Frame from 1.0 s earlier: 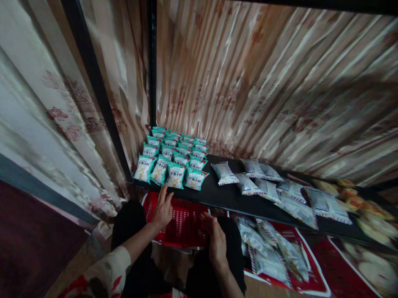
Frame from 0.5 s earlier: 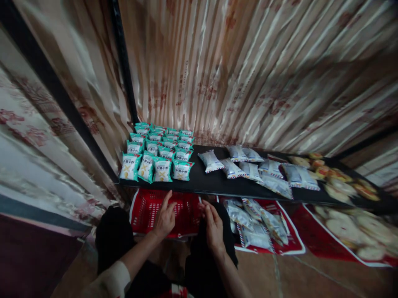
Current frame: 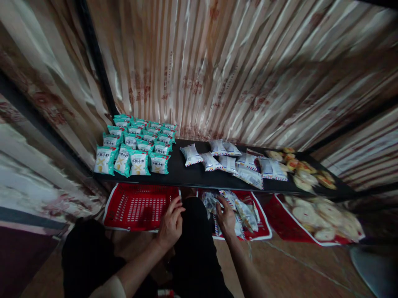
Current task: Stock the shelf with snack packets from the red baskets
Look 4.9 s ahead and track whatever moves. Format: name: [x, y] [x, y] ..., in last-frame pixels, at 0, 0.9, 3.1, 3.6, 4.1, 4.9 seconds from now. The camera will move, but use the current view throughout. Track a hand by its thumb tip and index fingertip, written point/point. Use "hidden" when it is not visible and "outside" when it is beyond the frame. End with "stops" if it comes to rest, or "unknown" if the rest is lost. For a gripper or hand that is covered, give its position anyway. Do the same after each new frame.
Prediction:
white snack packet with striped edges: [191, 155] [191, 152] [193, 155] [192, 145] [188, 137] [183, 136]
left hand: [177, 215]/[187, 211] [188, 194]/[196, 189] [188, 154]/[189, 145] [187, 153]/[184, 144] [185, 153]/[186, 143] [183, 151]/[184, 143]
right hand: [218, 202]/[216, 197] [199, 159]/[192, 153] [198, 157]/[196, 151] [194, 147]/[195, 147] [189, 140]/[190, 141] [185, 138]/[187, 139]

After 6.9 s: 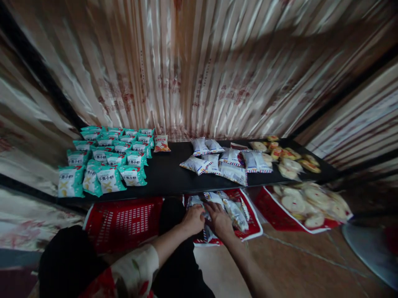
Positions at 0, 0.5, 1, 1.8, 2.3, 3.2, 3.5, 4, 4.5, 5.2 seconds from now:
white snack packet with striped edges: hidden hidden [204, 209] [184, 204] [181, 172] [163, 147] [161, 145] [161, 146] [161, 146] [160, 152]
left hand: [200, 217]/[207, 215] [199, 216]/[203, 209] [194, 205]/[196, 189] [189, 198]/[185, 193] [173, 174]/[174, 162] [162, 166]/[159, 153] [162, 165]/[160, 153] [162, 166]/[162, 155] [162, 166]/[162, 156] [178, 187]/[187, 183]
right hand: [208, 217]/[203, 206] [208, 214]/[204, 212] [212, 216]/[210, 212] [189, 212]/[184, 199] [179, 181]/[179, 178] [165, 150]/[169, 148] [163, 150]/[166, 147] [163, 148]/[166, 145] [162, 148]/[164, 146] [200, 194]/[203, 189]

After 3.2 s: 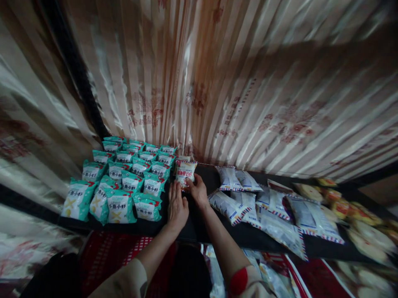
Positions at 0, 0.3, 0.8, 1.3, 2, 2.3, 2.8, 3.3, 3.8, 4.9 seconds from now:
white snack packet with striped edges: hidden hidden hidden hidden hidden hidden [239, 277] outside outside outside
left hand: [182, 199]/[180, 182] [181, 197]/[181, 181] [181, 198]/[182, 184] [181, 198]/[183, 184] [204, 243]/[217, 239] [226, 292]/[238, 288] unknown
right hand: [188, 178]/[191, 174] [185, 177]/[188, 173] [184, 175]/[188, 170] [184, 174]/[185, 171] [235, 261]/[238, 252] [248, 277]/[255, 263] outside/[249, 276] outside outside unknown

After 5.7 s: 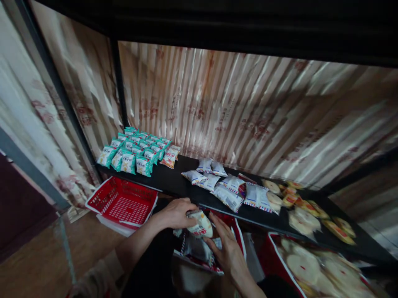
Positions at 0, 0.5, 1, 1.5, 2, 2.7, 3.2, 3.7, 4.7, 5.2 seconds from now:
white snack packet with striped edges: [199, 223] [186, 191] [175, 158] [167, 152] stops
white snack packet with striped edges: [194, 177] [194, 177] [194, 177] [194, 177] [194, 177] [193, 176] [188, 180] [184, 181] [176, 178] [175, 177]
left hand: [195, 222]/[199, 215] [194, 191]/[197, 184] [169, 179]/[171, 169] [164, 172]/[166, 162] [165, 173]/[167, 162] [168, 173]/[168, 162] [168, 173]/[168, 163] [170, 172]/[172, 169] [166, 180]/[165, 178] [169, 184]/[168, 184]
right hand: [206, 235]/[209, 215] [190, 203]/[191, 199] [176, 164]/[177, 166] [168, 159]/[170, 160] [169, 160]/[171, 159] [190, 180]/[196, 171] [191, 186]/[193, 178] [189, 183]/[189, 182] [193, 183]/[186, 182] [175, 179]/[175, 179]

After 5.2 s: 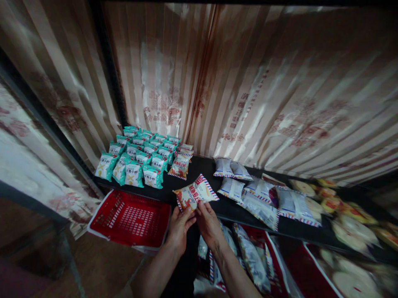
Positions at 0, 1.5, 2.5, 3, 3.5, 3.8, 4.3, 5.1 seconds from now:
white snack packet with striped edges: [195, 194] [178, 166] stops
white snack packet with striped edges: [231, 189] [231, 189] [231, 189] [231, 189] [225, 189] [219, 196] [215, 203] [195, 206]
left hand: [191, 207]/[187, 204] [173, 189]/[177, 178] [175, 187]/[178, 176] [181, 193]/[184, 181] [206, 208]/[212, 197] [208, 214]/[215, 199] [202, 212]/[208, 202] [190, 203]/[190, 205]

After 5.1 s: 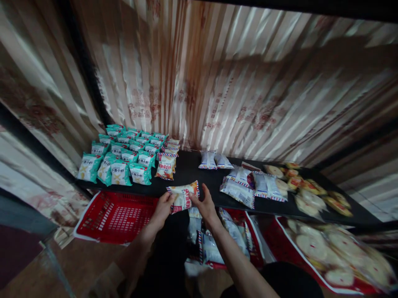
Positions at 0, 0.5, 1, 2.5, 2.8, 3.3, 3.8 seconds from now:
white snack packet with striped edges: [183, 197] [176, 210] [174, 178] [163, 172] stops
left hand: [178, 194]/[178, 196] [169, 192]/[169, 197] [162, 195]/[164, 188] [161, 197]/[164, 184] [182, 220]/[191, 214] [203, 240]/[207, 232] [202, 237]/[209, 232]
right hand: [191, 193]/[201, 183] [178, 210]/[174, 197] [172, 182]/[177, 179] [171, 182]/[174, 176] [199, 202]/[198, 198] [209, 219]/[202, 208] [212, 218]/[206, 214]

